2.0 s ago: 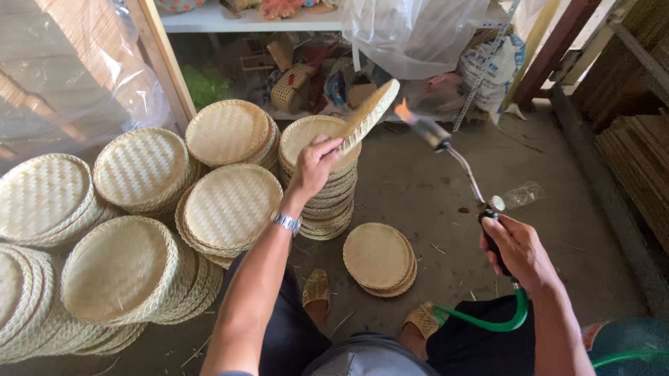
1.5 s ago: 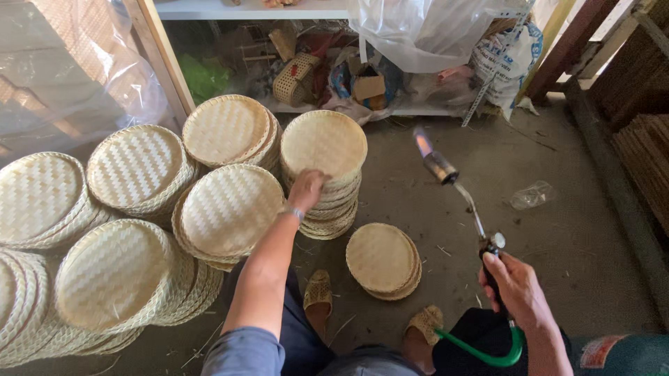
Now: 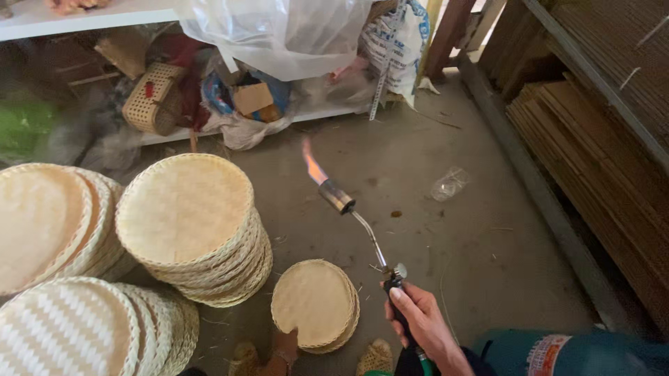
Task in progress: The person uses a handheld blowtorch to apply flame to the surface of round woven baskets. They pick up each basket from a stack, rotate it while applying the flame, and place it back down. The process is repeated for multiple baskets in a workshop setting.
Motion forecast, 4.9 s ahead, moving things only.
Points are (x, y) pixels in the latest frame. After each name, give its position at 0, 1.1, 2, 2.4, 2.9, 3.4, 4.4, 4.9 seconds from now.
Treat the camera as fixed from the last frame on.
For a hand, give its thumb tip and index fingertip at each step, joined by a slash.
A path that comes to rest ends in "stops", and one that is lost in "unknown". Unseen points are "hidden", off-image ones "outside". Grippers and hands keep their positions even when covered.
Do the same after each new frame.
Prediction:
gas blowtorch with green hose: (383, 263) (455, 319) outside outside (404, 372) (412, 367) outside outside
round woven bamboo tray: (313, 303) (279, 268) (132, 331) (157, 342) (166, 368) outside outside outside
left hand: (302, 321)/(285, 327) (250, 297)/(247, 281) (154, 329)/(148, 315) (152, 333)/(150, 319) (146, 344)/(147, 337) (150, 349)/(144, 346) (184, 347)/(174, 343) (191, 347)/(183, 336)
right hand: (396, 291)/(382, 287) (459, 363)/(452, 372) outside outside outside outside outside outside

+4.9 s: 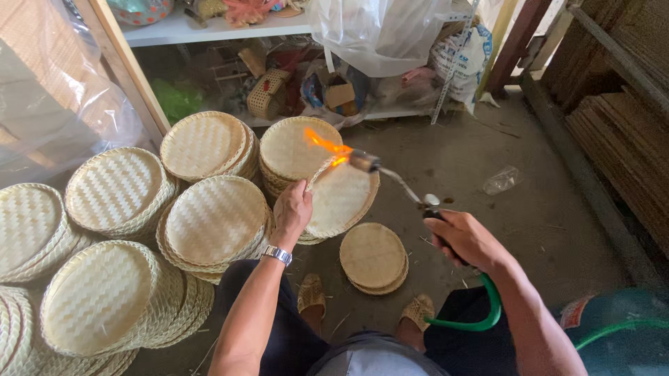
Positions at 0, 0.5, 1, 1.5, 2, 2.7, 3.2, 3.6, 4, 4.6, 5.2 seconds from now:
gas blowtorch with green hose: (418, 201) (431, 212) (439, 199) (449, 190) (436, 188) (408, 223) (416, 225) (425, 207) (423, 194) (430, 193) (433, 193)
round woven bamboo tray: (341, 194) (346, 191) (362, 190) (387, 223) (388, 245) (357, 177) (318, 148) (317, 154) (317, 155) (323, 159) (329, 167)
left hand: (311, 190)/(307, 185) (311, 202)/(310, 204) (346, 234)/(346, 223) (329, 221)/(310, 211) (359, 204)/(366, 191) (319, 195)/(319, 190) (284, 181)/(280, 176) (284, 184)/(278, 178) (283, 186)/(279, 181) (285, 186)/(284, 180) (290, 187)/(289, 182)
right hand: (432, 221)/(439, 241) (437, 233)/(441, 254) (426, 225)/(427, 230) (436, 223)/(444, 223) (432, 227)/(437, 218) (419, 246)/(427, 264) (428, 251)/(436, 268) (432, 228)/(440, 247) (432, 214)/(440, 235) (439, 211)/(448, 235) (443, 209)/(448, 236)

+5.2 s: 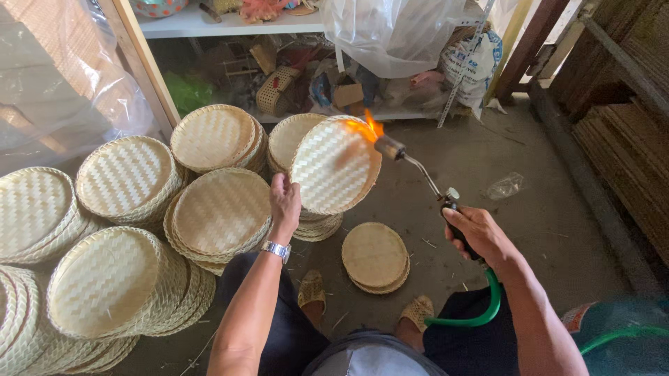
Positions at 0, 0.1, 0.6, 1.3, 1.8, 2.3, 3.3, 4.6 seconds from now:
gas blowtorch with green hose: (438, 193) (438, 198) (413, 197) (410, 213) (485, 214) (503, 227) (444, 211) (428, 234)
round woven bamboo tray: (336, 165) (337, 168) (355, 177) (366, 186) (393, 237) (393, 199) (366, 170) (320, 140)
left hand: (296, 183)/(295, 179) (297, 184)/(296, 180) (315, 188)/(316, 182) (323, 189)/(315, 167) (361, 245)/(375, 223) (378, 194)/(379, 187) (336, 179)/(342, 175) (281, 164)/(286, 155)
right hand: (448, 210)/(451, 236) (446, 212)/(451, 237) (427, 215)/(434, 238) (424, 234)/(432, 254) (488, 238)/(481, 252) (505, 251)/(496, 266) (452, 237)/(456, 261) (442, 252)/(450, 276)

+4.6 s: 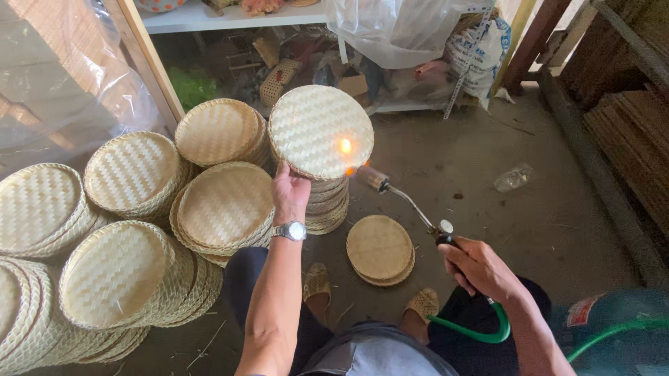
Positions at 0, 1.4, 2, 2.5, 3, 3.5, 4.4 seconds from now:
gas blowtorch with green hose: (430, 225) (457, 203) (459, 198) (459, 194) (439, 213) (459, 202) (460, 191)
round woven bamboo tray: (321, 133) (323, 149) (330, 166) (341, 172) (361, 167) (357, 132) (313, 136)
left hand: (282, 158)/(288, 149) (262, 151)/(266, 140) (283, 153)/(290, 149) (308, 159)/(315, 155) (335, 161)/(342, 154) (322, 142)/(326, 132) (317, 165)/(325, 163)
right hand: (444, 243)/(453, 266) (480, 223)/(483, 246) (476, 216)/(480, 240) (473, 213)/(478, 239) (458, 230)/(468, 254) (472, 225)/(478, 251) (467, 212)/(467, 231)

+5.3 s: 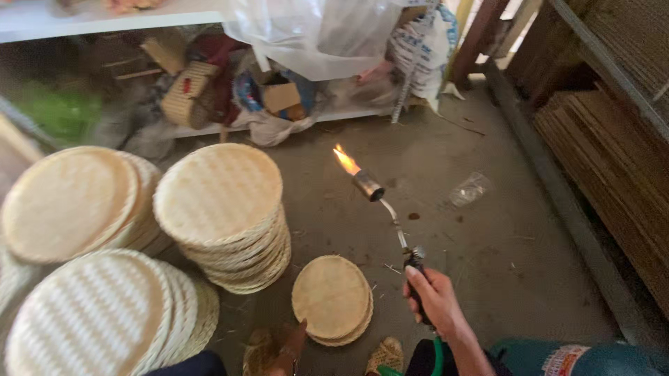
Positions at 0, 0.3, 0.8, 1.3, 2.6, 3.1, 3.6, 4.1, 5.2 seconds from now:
gas blowtorch with green hose: (403, 244) (397, 241) (398, 240) (412, 247) outside outside (443, 370) (445, 357) (424, 375)
round woven bamboo tray: (330, 297) (332, 295) (330, 295) (330, 329) (270, 205) (253, 224) (261, 238) (269, 252) (265, 281)
left hand: (315, 310)/(296, 314) (321, 302)/(298, 316) (313, 305)/(291, 306) (306, 327)/(289, 321) (258, 282)/(245, 262) (234, 302)/(224, 277) (225, 309)/(219, 287) (216, 313)/(211, 301) (205, 326)/(200, 307)
right hand: (412, 271)/(411, 292) (405, 268)/(404, 289) (404, 268)/(406, 288) (416, 278)/(418, 300) outside outside outside outside outside

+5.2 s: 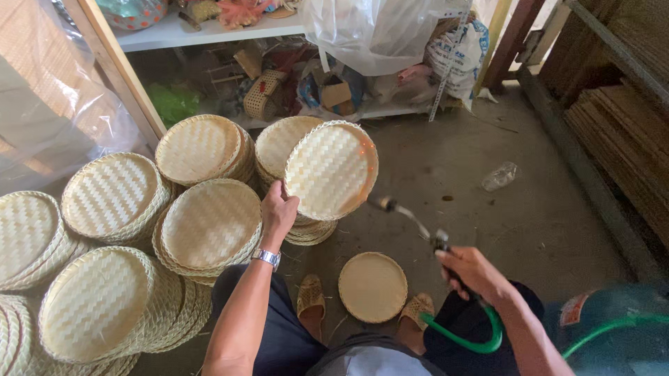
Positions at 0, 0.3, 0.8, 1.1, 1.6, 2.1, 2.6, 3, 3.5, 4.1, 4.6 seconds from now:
gas blowtorch with green hose: (428, 234) (436, 189) (430, 191) (436, 196) (409, 203) (425, 207) (443, 203) (440, 196) (450, 187) (428, 193) (416, 214)
round woven bamboo tray: (330, 170) (337, 176) (342, 177) (339, 182) (344, 192) (347, 202) (353, 185) (374, 196) (395, 231) (394, 259) (360, 198)
left hand: (294, 196)/(290, 189) (300, 198)/(296, 191) (304, 198)/(302, 192) (301, 198)/(300, 191) (308, 203)/(306, 196) (313, 206)/(310, 201) (328, 223)/(324, 211) (360, 246)/(358, 231) (349, 218)/(329, 195) (357, 219)/(363, 213) (325, 208)/(325, 205)
right hand: (440, 252)/(447, 273) (451, 210)/(455, 231) (447, 214)/(449, 233) (447, 217)/(448, 235) (424, 221)/(431, 241) (429, 226)/(436, 248) (433, 231)/(438, 245) (422, 220)/(429, 227) (437, 222)/(446, 221) (423, 227)/(431, 223) (426, 240)/(430, 248)

